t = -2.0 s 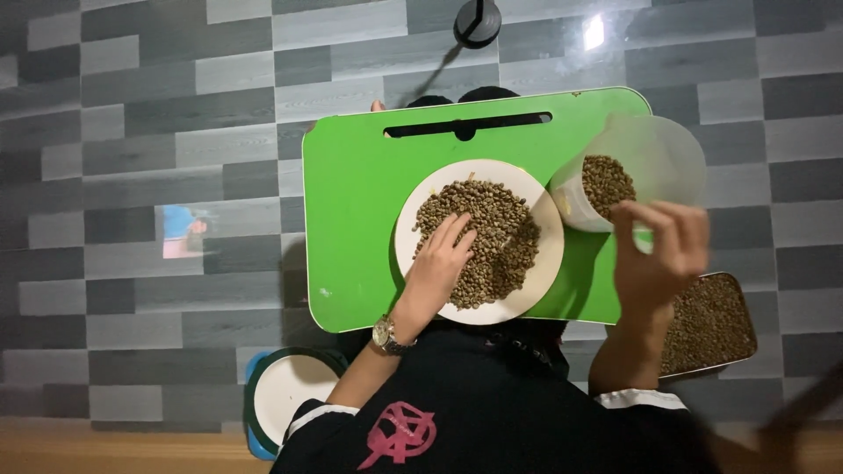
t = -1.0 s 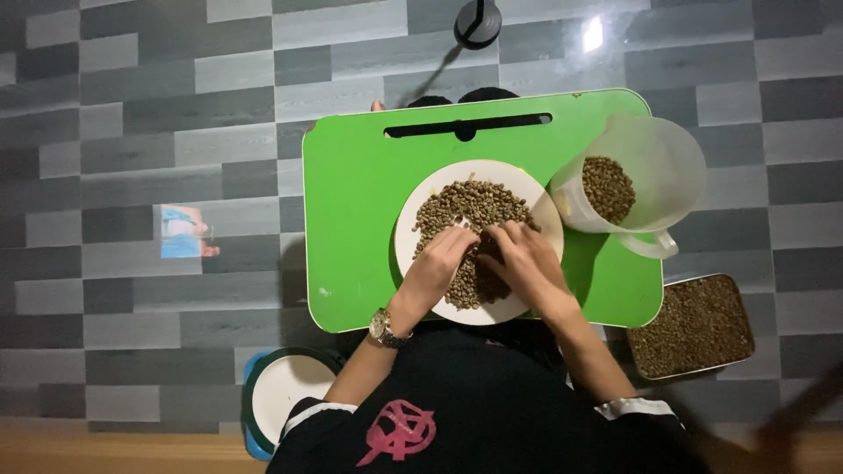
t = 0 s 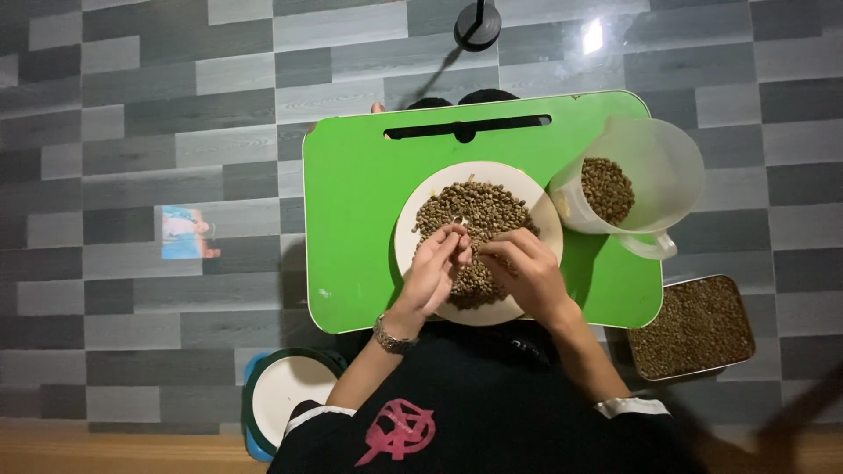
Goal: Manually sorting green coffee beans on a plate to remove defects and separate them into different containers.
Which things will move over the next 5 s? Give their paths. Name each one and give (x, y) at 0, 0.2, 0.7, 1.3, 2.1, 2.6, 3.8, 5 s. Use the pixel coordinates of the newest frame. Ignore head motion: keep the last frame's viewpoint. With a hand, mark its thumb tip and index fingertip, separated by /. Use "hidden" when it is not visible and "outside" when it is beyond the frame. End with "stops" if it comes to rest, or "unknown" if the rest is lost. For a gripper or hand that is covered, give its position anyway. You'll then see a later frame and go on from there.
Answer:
small handful of green coffee beans: (457, 250) (462, 256) (462, 256) (457, 240) (479, 225) (482, 233) (473, 256) (469, 260)
left hand: (456, 235)/(464, 229) (466, 236)/(481, 238) (464, 235)/(471, 249) (434, 207)/(478, 205) (445, 200)/(503, 171) (452, 212)/(504, 182) (469, 238)/(496, 218) (476, 242)/(493, 221)
right hand: (483, 252)/(482, 249) (463, 262)/(464, 258) (463, 268)/(462, 266) (644, 187)/(667, 188) (494, 233)/(497, 213) (499, 228)/(497, 222) (497, 258)/(495, 243) (571, 236)/(569, 238)

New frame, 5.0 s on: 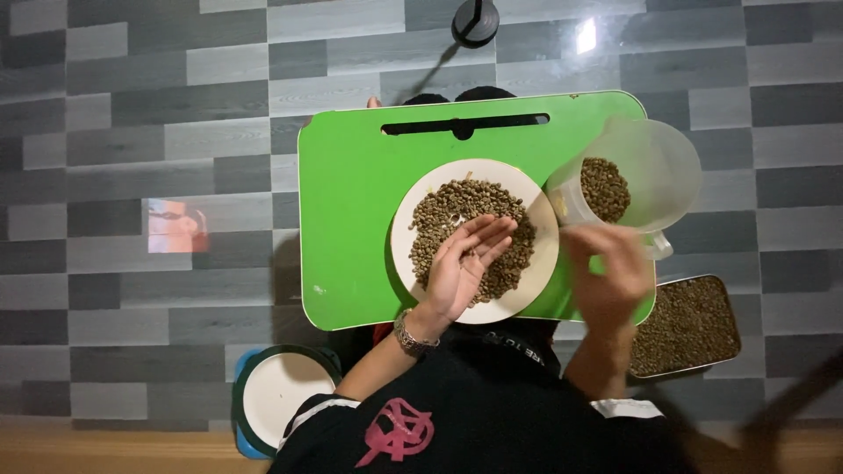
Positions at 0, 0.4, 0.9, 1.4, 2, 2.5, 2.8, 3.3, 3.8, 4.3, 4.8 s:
small handful of green coffee beans: (468, 254) (467, 251) (459, 247) (457, 244) (451, 243) (456, 247) stops
left hand: (475, 235)/(492, 215) (469, 233)/(494, 214) (455, 233)/(483, 207) (455, 235)/(481, 206) (447, 223)/(466, 206) (460, 236)/(475, 209) (453, 234)/(479, 203) (444, 219)/(477, 202) (452, 217)/(478, 203) (471, 233)/(478, 199) (458, 232)/(479, 198)
right hand: (569, 231)/(568, 233) (596, 219)/(608, 219) (455, 248)/(459, 239) (462, 243)/(460, 238) (568, 222)/(564, 224) (591, 214)/(590, 213) (460, 245)/(461, 228) (451, 246)/(453, 241) (497, 239)/(489, 241) (677, 197)/(687, 197) (461, 263)/(465, 241)

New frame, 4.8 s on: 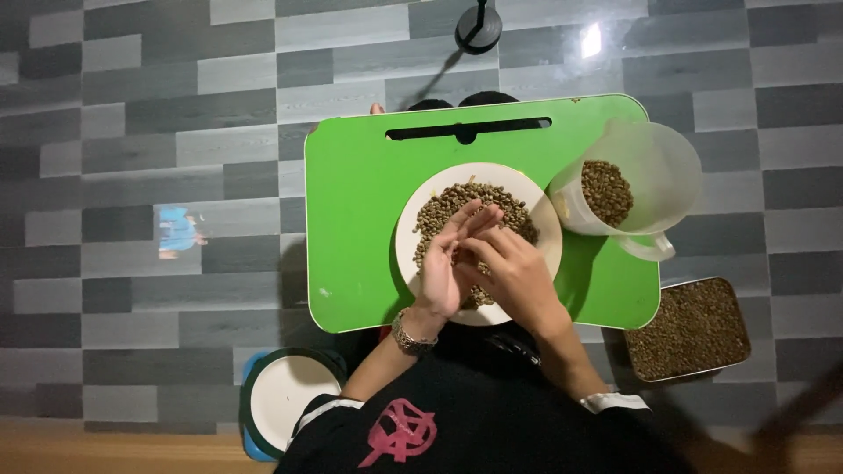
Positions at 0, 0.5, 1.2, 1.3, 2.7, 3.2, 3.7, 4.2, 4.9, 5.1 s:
left hand: (458, 235)/(478, 201) (445, 224)/(475, 201) (442, 222)/(470, 205) (449, 219)/(476, 207) (441, 220)/(476, 207) (474, 233)/(480, 202) (448, 224)/(480, 202) (438, 224)/(471, 204) (449, 221)/(472, 207) (438, 220)/(470, 207)
right hand: (461, 265)/(464, 243) (454, 257)/(450, 255) (600, 210)/(602, 213) (643, 189)/(651, 200) (448, 262)/(445, 258) (616, 211)/(616, 222) (498, 252)/(503, 231) (457, 263)/(455, 261) (492, 253)/(491, 248) (593, 210)/(593, 212)

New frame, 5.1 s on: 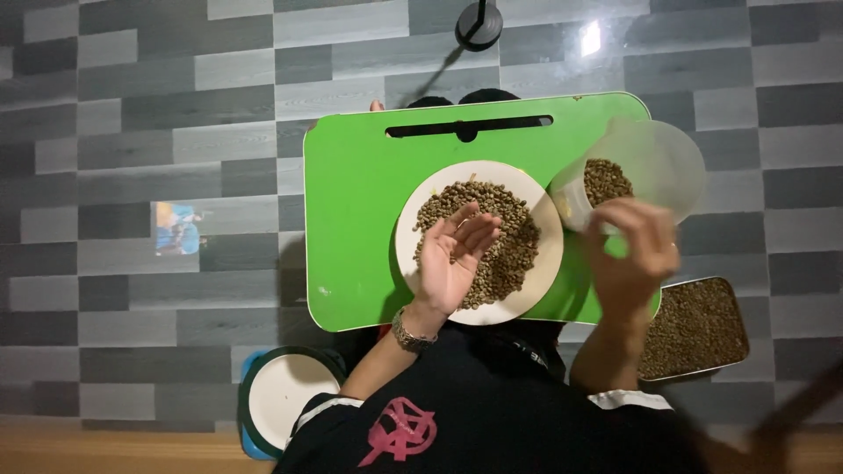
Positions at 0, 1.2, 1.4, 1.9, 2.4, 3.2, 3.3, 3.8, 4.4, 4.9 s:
left hand: (441, 218)/(473, 205) (442, 221)/(480, 208) (441, 220)/(474, 205) (441, 223)/(485, 203) (437, 222)/(481, 200) (431, 217)/(475, 200) (413, 216)/(434, 216) (444, 165)/(469, 181) (650, 135)/(651, 139) (631, 167)/(665, 148)
right hand: (598, 210)/(598, 212) (465, 259)/(459, 255) (546, 229)/(542, 225) (476, 260)/(477, 234) (453, 260)/(458, 260) (467, 255)/(460, 250) (488, 256)/(482, 248) (575, 248)/(585, 236) (582, 263)/(584, 253) (594, 274)/(594, 263)

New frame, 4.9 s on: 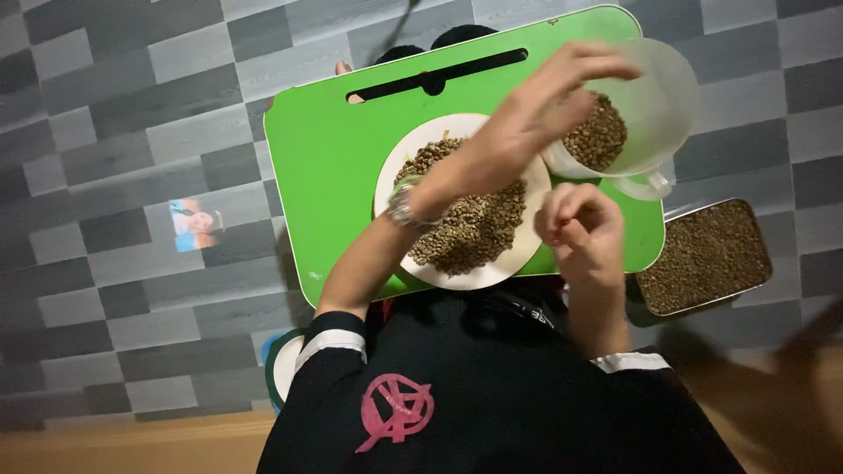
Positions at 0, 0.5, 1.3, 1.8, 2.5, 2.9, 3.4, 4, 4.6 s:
left hand: (590, 104)/(634, 73) (430, 214)/(415, 174) (437, 218)/(432, 183) (440, 225)/(429, 183) (443, 227)/(432, 185) (424, 223)/(430, 185) (402, 199)/(443, 179) (400, 205)/(436, 188) (410, 195)/(435, 179)
right hand: (567, 231)/(568, 218) (657, 160)/(682, 158) (438, 235)/(445, 177) (453, 219)/(432, 185) (466, 213)/(446, 204) (458, 205)/(442, 203) (415, 230)/(398, 229) (412, 244)/(386, 235) (423, 241)/(415, 235)

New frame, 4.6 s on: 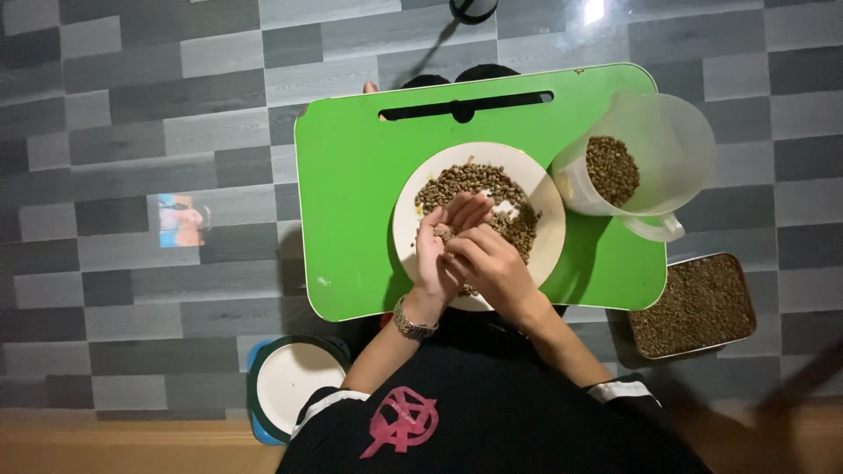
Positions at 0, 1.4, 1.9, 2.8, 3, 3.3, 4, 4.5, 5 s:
right hand: (450, 252)/(444, 245) (457, 255)/(457, 241) (458, 253)/(459, 248) (655, 171)/(653, 178) (631, 178)/(638, 186) (457, 256)/(455, 238) (450, 249)/(452, 249) (629, 181)/(632, 197) (465, 257)/(465, 230)

